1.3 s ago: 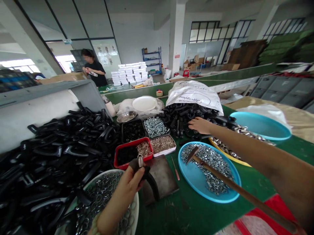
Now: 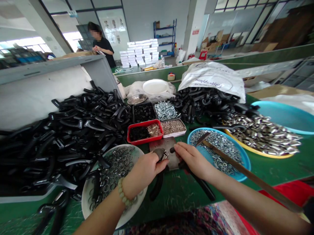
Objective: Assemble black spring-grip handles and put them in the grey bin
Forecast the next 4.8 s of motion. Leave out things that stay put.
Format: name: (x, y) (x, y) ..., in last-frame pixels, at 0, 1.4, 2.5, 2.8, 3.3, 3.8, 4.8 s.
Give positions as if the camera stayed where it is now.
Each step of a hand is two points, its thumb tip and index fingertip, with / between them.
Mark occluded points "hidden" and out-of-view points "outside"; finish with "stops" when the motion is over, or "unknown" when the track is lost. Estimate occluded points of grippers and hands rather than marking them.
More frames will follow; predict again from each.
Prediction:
black grip handle with spring: (160, 170) (161, 161) (161, 160) (164, 160) (168, 160) (164, 161) (167, 156)
black hooked grip handle: (196, 178) (169, 149) (168, 148) (167, 148) (167, 148) (167, 149) (178, 160)
wooden-handled hammer: (235, 164) (235, 164) (235, 164) (235, 164) (227, 161) (203, 163) (223, 144)
left hand: (166, 160)/(161, 163) (147, 129)/(147, 129) (160, 143)/(162, 143) (162, 151)/(163, 148) (166, 152)/(165, 155) (163, 164)/(164, 151) (167, 153)/(169, 158)
right hand: (173, 146)/(178, 157) (150, 128)/(150, 129) (175, 147)/(175, 150) (176, 152)/(173, 151) (208, 146)/(207, 142) (184, 153)/(179, 148) (171, 125)/(171, 126)

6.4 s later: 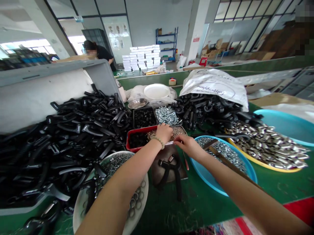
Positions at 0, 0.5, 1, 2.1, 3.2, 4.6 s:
black grip handle with spring: (165, 172) (165, 172) (165, 172) (166, 162) (167, 161) (164, 168)
wooden-handled hammer: (233, 167) (233, 167) (233, 167) (236, 172) (236, 169) (237, 173)
small red-handled awl: (186, 162) (186, 162) (186, 162) (186, 162) (186, 162) (174, 156)
left hand: (171, 132)/(169, 134) (172, 128)/(171, 131) (170, 146)/(170, 147) (170, 165)/(167, 166) (169, 163)/(167, 165) (163, 170)/(166, 164)
right hand: (175, 141)/(174, 143) (175, 152)/(173, 154) unknown

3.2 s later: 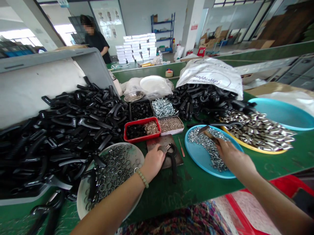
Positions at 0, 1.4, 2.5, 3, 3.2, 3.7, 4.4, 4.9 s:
black grip handle with spring: (163, 150) (162, 157) (165, 152) (163, 155) (164, 156) (162, 159) stops
wooden-handled hammer: (228, 153) (228, 155) (233, 157) (207, 161) (193, 156) (188, 166) (261, 201) (220, 184)
small red-handled awl: (182, 149) (170, 145) (180, 137) stops
left hand: (165, 152)/(164, 153) (160, 158)/(163, 153) (165, 155)/(168, 156) (165, 162)/(166, 158) (165, 161)/(166, 158) (156, 133)/(156, 133) (170, 121)/(165, 124) (165, 119)/(165, 118)
right hand: (217, 147)/(217, 140) (170, 145)/(170, 146) (206, 145)/(205, 139) (194, 152)/(187, 142) (184, 150)/(176, 139) (181, 157)/(175, 146) (208, 176)/(201, 158) (203, 166)/(197, 155)

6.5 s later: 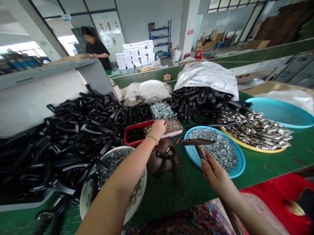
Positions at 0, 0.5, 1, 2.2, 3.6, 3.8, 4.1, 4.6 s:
black grip handle with spring: (162, 162) (165, 153) (167, 156) (162, 162) (167, 154) (173, 144) (113, 190) hidden
black hooked grip handle: (175, 166) (174, 165) (175, 166) (174, 165) (177, 153) (184, 148) (129, 193) (52, 225)
wooden-handled hammer: (214, 175) (212, 176) (211, 177) (223, 154) (222, 160) stops
left hand: (167, 124)/(166, 126) (170, 153)/(170, 154) (168, 158)/(169, 158) (141, 135)/(141, 135) (157, 161)/(158, 154) (153, 168)/(156, 161) (112, 191)/(112, 177) outside/(30, 231)

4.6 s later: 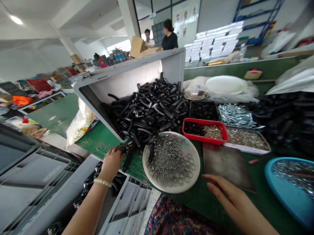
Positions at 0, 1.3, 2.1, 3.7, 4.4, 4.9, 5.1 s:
silver bolt: hidden hidden (241, 112) (226, 191) (246, 191) (301, 206) outside
small black knob: hidden hidden (200, 102) (225, 195) (251, 204) outside outside
left hand: (124, 154)/(123, 152) (203, 141)/(203, 142) (208, 110)/(207, 106) (236, 197)/(235, 191) (191, 153)/(190, 155) outside/(303, 196) outside
right hand: (209, 185)/(202, 178) (242, 124)/(239, 125) (239, 114)/(238, 116) (238, 200)/(235, 191) (259, 215)/(245, 203) outside/(310, 215) outside

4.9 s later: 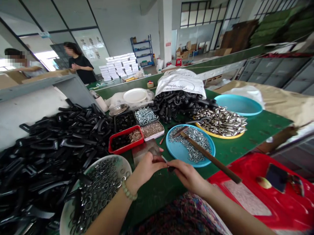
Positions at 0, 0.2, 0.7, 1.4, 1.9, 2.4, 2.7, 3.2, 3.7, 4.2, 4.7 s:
silver bolt: (165, 161) (200, 148) (183, 152) (151, 168) (149, 172) (152, 172) (151, 164) (147, 161) (145, 172) (147, 169) (149, 178)
small black knob: (171, 168) (205, 148) (187, 158) (158, 175) (157, 176) (156, 170) (156, 167) (152, 165) (150, 179) (151, 176) (151, 183)
black curved grip handle: hidden hidden hidden hidden hidden hidden (70, 166) (83, 155) (129, 167) (133, 181) (137, 182)
left hand: (168, 161)/(166, 153) (192, 154)/(194, 156) (179, 147)/(177, 145) (147, 165)/(146, 164) (139, 173)/(145, 173) unknown
right hand: (176, 169)/(168, 163) (208, 151)/(206, 146) (190, 158)/(187, 157) (160, 176)/(156, 174) (157, 177)/(156, 172) (156, 172)/(154, 171) (157, 167)/(156, 165) (154, 165)/(153, 163) (158, 183)/(145, 181) (158, 180)/(146, 177) (156, 189)/(148, 187)

